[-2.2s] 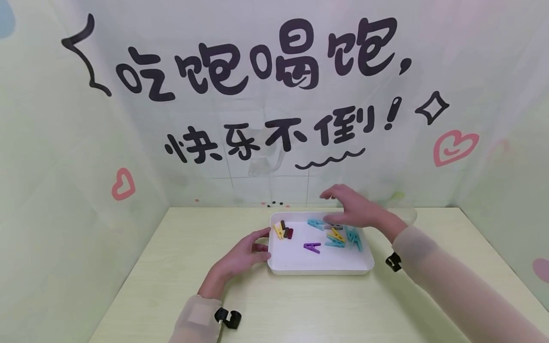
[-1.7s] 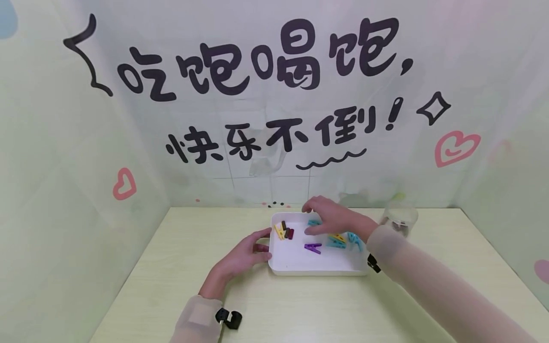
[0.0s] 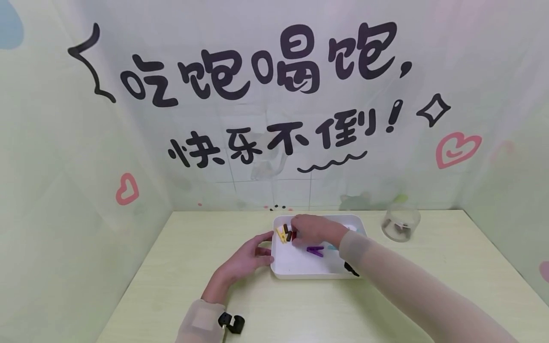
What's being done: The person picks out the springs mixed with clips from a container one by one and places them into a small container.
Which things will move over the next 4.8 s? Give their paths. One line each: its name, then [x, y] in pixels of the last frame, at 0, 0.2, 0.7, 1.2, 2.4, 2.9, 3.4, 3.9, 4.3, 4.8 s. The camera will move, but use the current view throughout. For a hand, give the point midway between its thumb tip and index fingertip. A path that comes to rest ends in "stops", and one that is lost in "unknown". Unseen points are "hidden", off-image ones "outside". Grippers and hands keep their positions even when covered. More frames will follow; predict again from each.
red spring: [294, 234] [295, 234] [297, 229] [305, 224] [340, 216] [364, 211] [392, 207] [404, 208] hidden hidden
right hand: [285, 239] [286, 238] [288, 233] [296, 228] [330, 219] [356, 214] [382, 209] [394, 211] [392, 206] [376, 202]

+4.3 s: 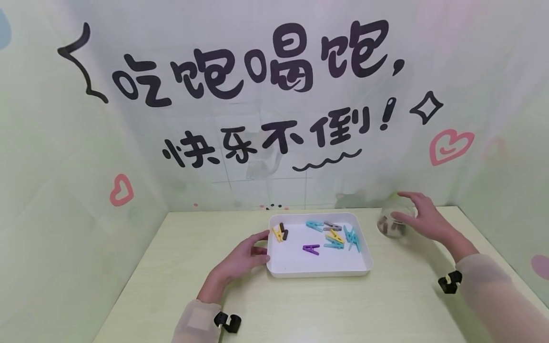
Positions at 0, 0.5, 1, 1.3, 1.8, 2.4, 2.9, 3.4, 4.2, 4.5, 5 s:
brown spring: [285, 234] [285, 234] [285, 234] [285, 234] [285, 234] [285, 234] [285, 235] [286, 232] [294, 225] [300, 223] [312, 220]
right hand: [386, 204] [371, 200] [336, 203] [314, 208] [288, 220] [278, 231] [277, 237] [277, 238] [285, 229] [291, 226] [304, 224]

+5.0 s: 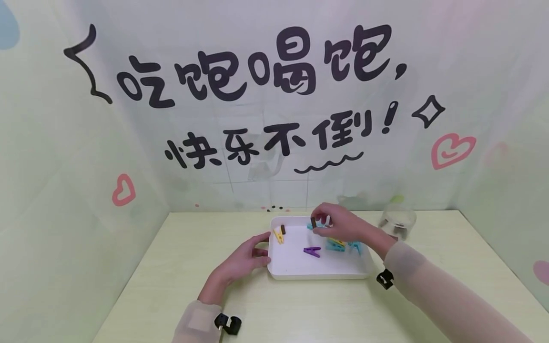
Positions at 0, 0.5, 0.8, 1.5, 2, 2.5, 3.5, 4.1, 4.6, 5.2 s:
brown spring: [313, 222] [332, 220] [347, 216] [381, 207] [397, 206] [400, 207] hidden hidden hidden hidden
right hand: [305, 226] [323, 222] [337, 218] [373, 209] [389, 209] [391, 209] [378, 198] [350, 199] [322, 202] [295, 216]

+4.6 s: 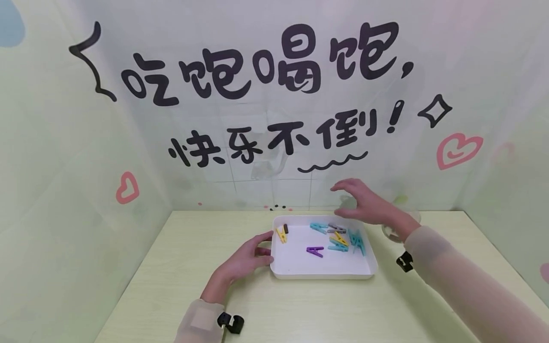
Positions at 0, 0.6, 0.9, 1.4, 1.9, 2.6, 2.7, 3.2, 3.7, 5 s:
brown spring: [286, 229] [286, 229] [286, 229] [286, 229] [290, 231] [298, 231] [300, 229] [308, 224] [319, 220] [362, 213]
right hand: [326, 201] [299, 216] [289, 223] [280, 229] [284, 232] [292, 232] [294, 231] [302, 227] [312, 222] [355, 217]

